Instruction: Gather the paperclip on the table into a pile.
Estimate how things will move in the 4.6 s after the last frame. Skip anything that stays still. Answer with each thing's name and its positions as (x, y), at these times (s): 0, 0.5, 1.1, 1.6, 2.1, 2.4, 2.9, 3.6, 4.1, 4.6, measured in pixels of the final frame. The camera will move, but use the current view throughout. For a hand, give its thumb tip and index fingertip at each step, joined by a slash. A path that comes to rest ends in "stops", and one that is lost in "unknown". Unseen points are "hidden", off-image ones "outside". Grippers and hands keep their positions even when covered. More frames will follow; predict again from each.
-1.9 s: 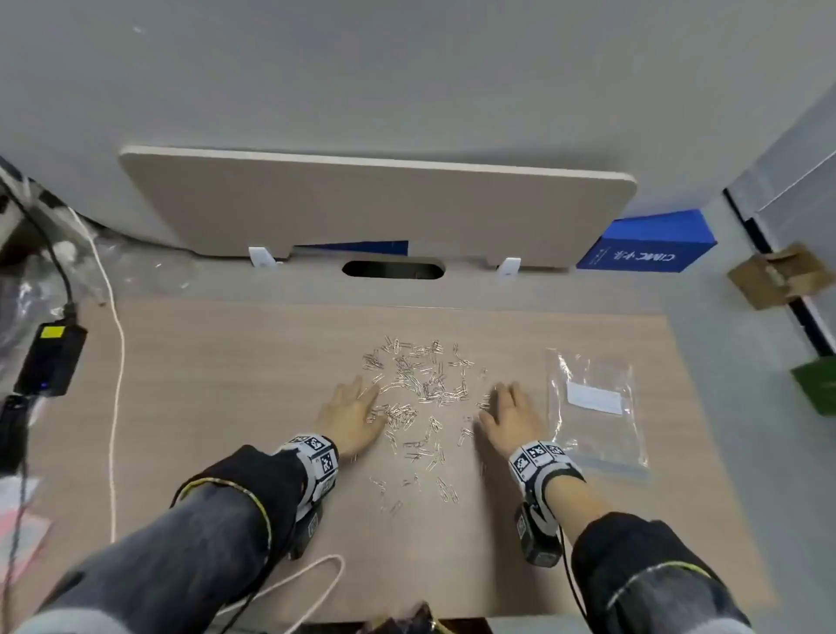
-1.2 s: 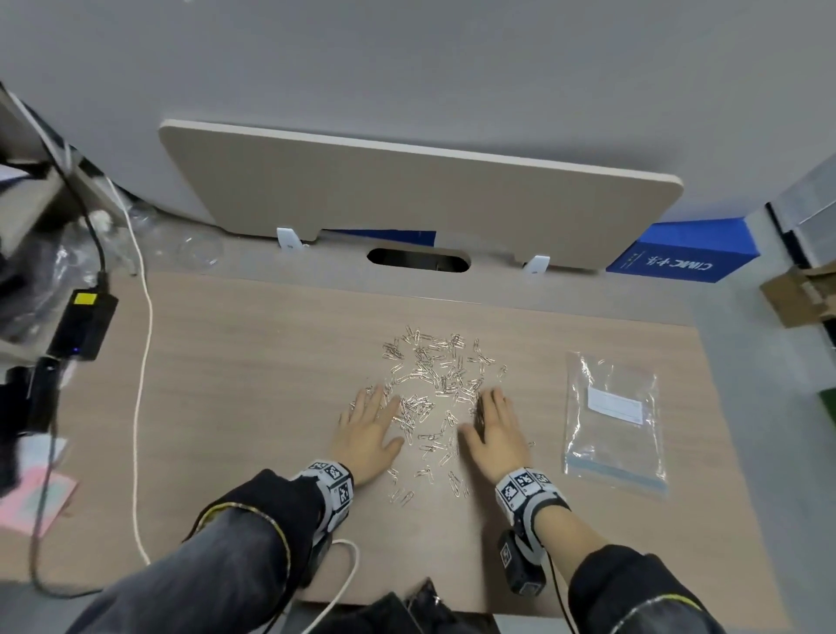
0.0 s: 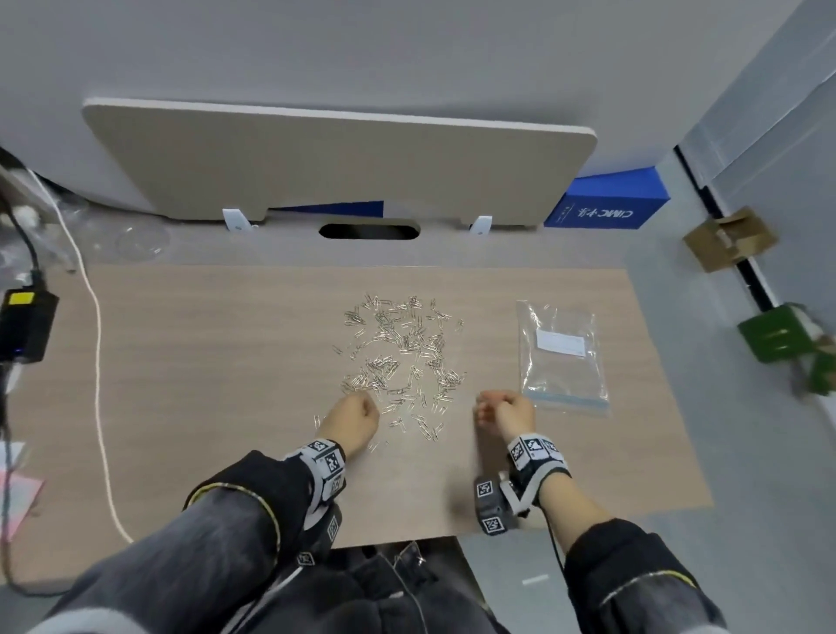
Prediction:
pile of silver paperclips: (402, 356) (402, 355) (399, 352) (401, 354) (404, 338) (401, 342) (399, 338) (403, 338) (405, 336) (397, 328)
left hand: (369, 416)/(374, 419) (403, 443)/(412, 448) (330, 429)/(338, 439) (345, 407)/(355, 414) (317, 396)/(329, 402) (350, 383)/(366, 387) (351, 373)/(360, 382) (355, 367)/(362, 377) (348, 326)/(338, 305) (378, 332)/(370, 294)
right hand: (492, 414)/(479, 403) (517, 480)/(505, 483) (428, 428)/(410, 427) (413, 433)/(396, 433) (383, 387)/(362, 381) (433, 406)/(418, 411) (424, 391)/(407, 394) (450, 388)/(442, 398) (462, 341)/(471, 321) (413, 329)/(429, 298)

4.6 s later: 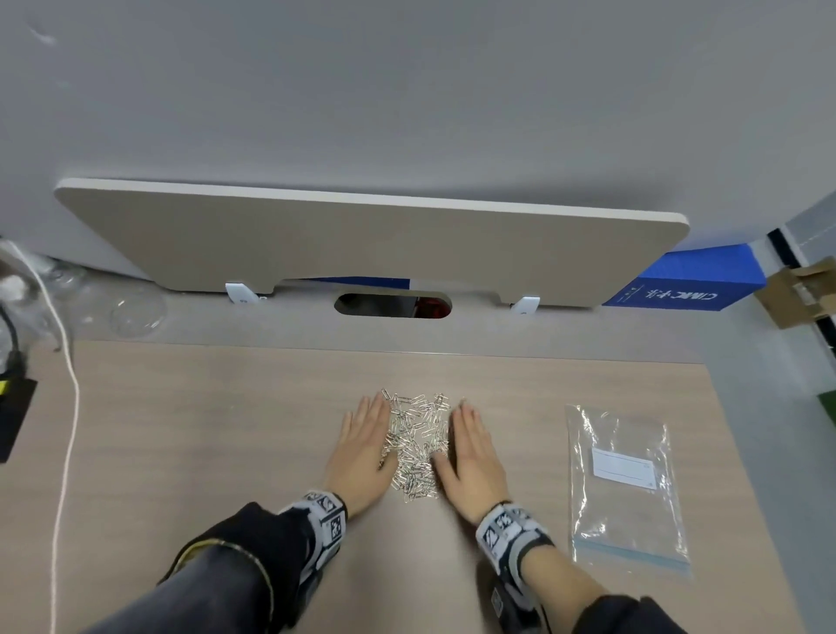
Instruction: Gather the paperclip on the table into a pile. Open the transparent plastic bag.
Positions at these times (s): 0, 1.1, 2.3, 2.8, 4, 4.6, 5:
pile of silver paperclips: (418, 441) (419, 455) (410, 467) (407, 481) outside stops
transparent zip plastic bag: (626, 486) (626, 486) (626, 486) (626, 486) (626, 486) (530, 420) (344, 368)
left hand: (394, 451)/(387, 398) (394, 484)/(389, 427) (402, 464)/(402, 419) (393, 480)/(383, 431) (491, 511)/(500, 485) (524, 417)/(525, 411) (334, 426)/(331, 410)
right hand: (437, 449)/(459, 406) (396, 477)/(399, 434) (421, 442)/(438, 403) (437, 466)/(451, 426) (644, 558)/(631, 537) (573, 434)/(568, 410) (386, 426)/(384, 438)

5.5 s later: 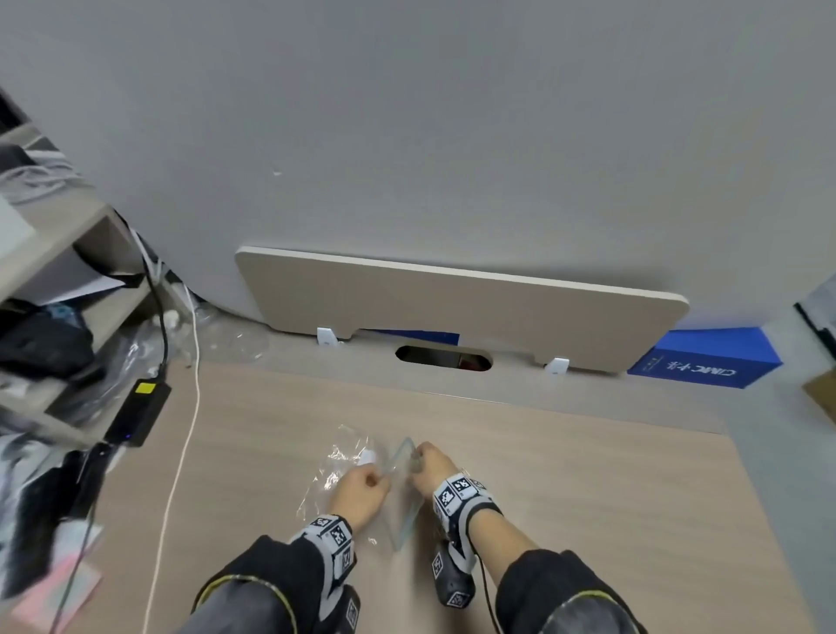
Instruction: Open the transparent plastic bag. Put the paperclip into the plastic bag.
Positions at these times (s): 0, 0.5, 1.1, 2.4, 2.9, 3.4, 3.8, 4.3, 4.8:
pile of silver paperclips: (503, 517) (447, 497) (438, 482) (468, 477) (442, 490) (462, 494) (458, 506) stops
left hand: (385, 483)/(377, 493) (399, 476)/(404, 490) (391, 477)/(382, 491) (380, 477)/(379, 483) stops
right hand: (410, 476)/(412, 461) (464, 510)/(481, 487) (445, 501)/(457, 487) (414, 464)/(401, 469) (425, 503)/(427, 476) (453, 528)/(447, 515) (441, 535)/(461, 472) (467, 502)/(463, 492) (468, 495)/(464, 493)

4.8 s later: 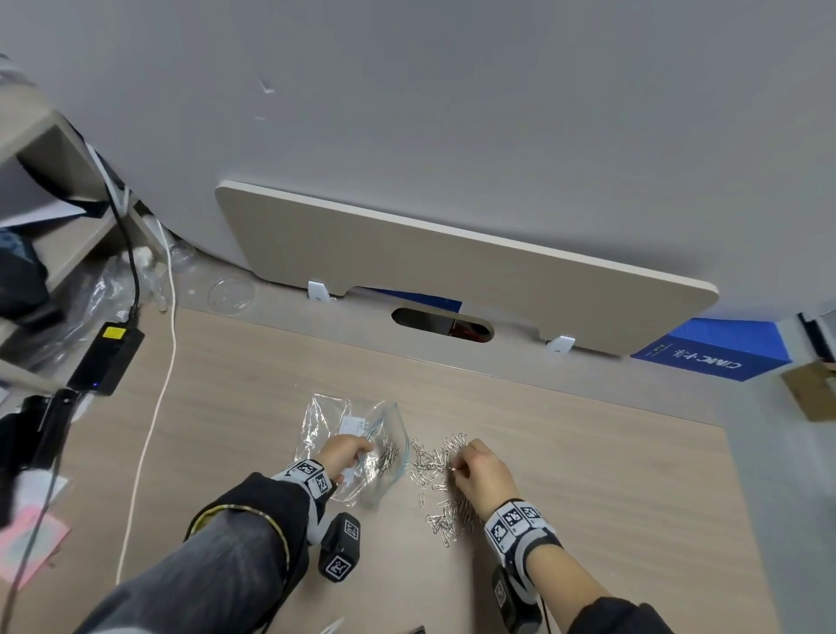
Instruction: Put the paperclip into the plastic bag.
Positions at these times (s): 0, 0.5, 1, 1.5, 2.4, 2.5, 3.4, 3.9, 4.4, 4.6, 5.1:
pile of silver paperclips: (444, 481) (466, 466) (432, 490) (448, 489) (444, 493) (443, 490) (450, 485) (441, 492) (441, 492) (441, 492) (458, 525)
transparent zip plastic bag: (354, 447) (346, 444) (350, 445) (354, 445) (353, 448) (354, 448) (353, 444) (346, 440) (356, 442) (355, 446) (360, 468)
left hand: (371, 448)/(365, 454) (366, 448)/(367, 452) (361, 448)/(365, 455) (364, 446)/(365, 455) (367, 448)/(372, 461) (369, 448)/(372, 459) (369, 444)/(365, 455) (365, 448)/(369, 455) (365, 449)/(371, 456) (369, 454)/(370, 459) (372, 474)/(365, 485)
right hand: (460, 472)/(455, 470) (380, 454)/(377, 448) (430, 462)/(426, 452) (448, 498)/(446, 488) (431, 522)/(455, 477) (431, 513)/(458, 476) (448, 457)/(455, 458) (381, 435)/(386, 435) (458, 447)/(447, 441) (496, 472)/(502, 462) (494, 505)/(484, 496)

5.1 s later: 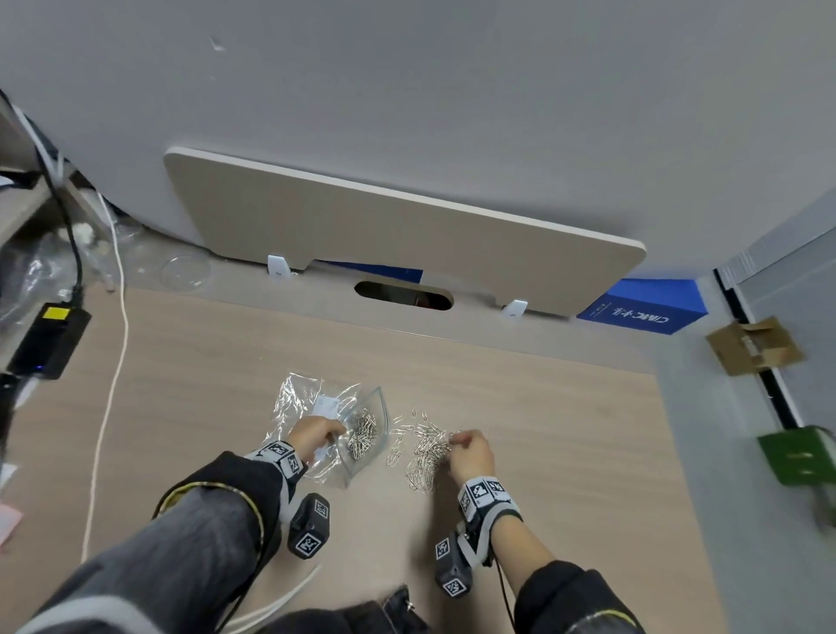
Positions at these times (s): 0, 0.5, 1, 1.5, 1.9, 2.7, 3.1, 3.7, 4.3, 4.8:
pile of silver paperclips: (426, 452) (424, 439) (418, 430) (412, 425) (411, 425) (410, 433) (404, 437) (445, 432) (430, 440) (430, 438)
left hand: (344, 432)/(337, 441) (342, 434)/(335, 440) (342, 431)/(335, 437) (343, 431)/(337, 434) (341, 430)/(335, 435) (336, 418)/(334, 429) (338, 421)/(334, 432) (329, 424)/(331, 434) stops
right hand: (459, 452)/(450, 445) (435, 474)/(413, 476) (403, 447)/(444, 434) (423, 437)/(424, 433) (421, 435)/(421, 433) (436, 407)/(431, 392) (421, 416)/(412, 390) (409, 482)/(404, 460) (415, 457)/(436, 434) (436, 448)/(430, 447)

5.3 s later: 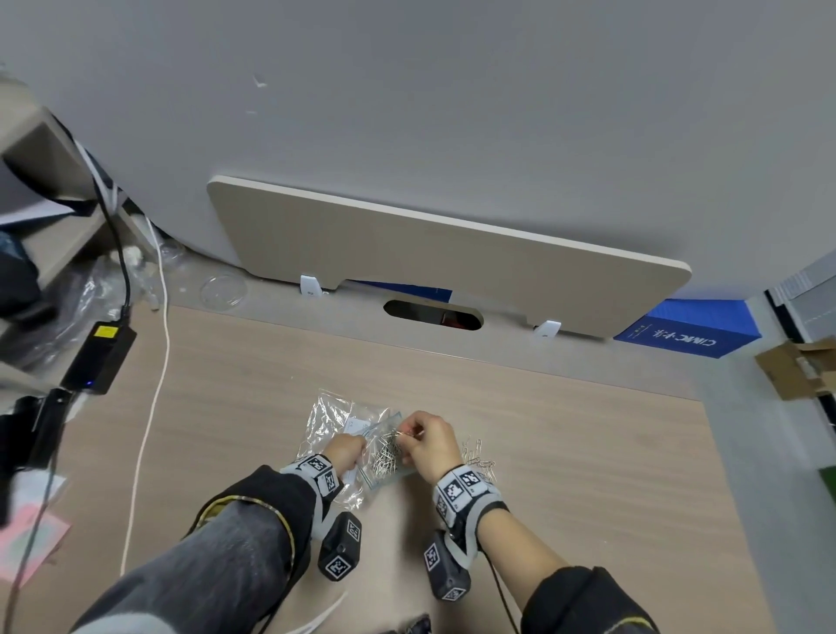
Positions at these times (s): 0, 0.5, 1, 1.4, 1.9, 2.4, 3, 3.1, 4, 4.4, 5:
pile of silver paperclips: (475, 461) (475, 461) (475, 461) (483, 462) (494, 479) (497, 499) (492, 484) (492, 482) (488, 482) (473, 491) (450, 486)
transparent zip plastic bag: (355, 444) (362, 445) (352, 445) (356, 444) (361, 449) (376, 458) stops
left hand: (360, 444)/(364, 456) (358, 445)/(363, 452) (348, 447)/(354, 452) (347, 444)/(353, 450) (357, 451)/(360, 458) (376, 462)/(381, 467) stops
right hand: (400, 441)/(401, 441) (455, 441)/(449, 438) (410, 468)/(404, 426) (442, 500)/(439, 448) (444, 528)/(449, 481) (467, 518)/(460, 524) (442, 493)/(477, 473) (451, 490)/(474, 474) (472, 488)/(467, 486) (449, 469)/(451, 472) (453, 450)/(435, 448)

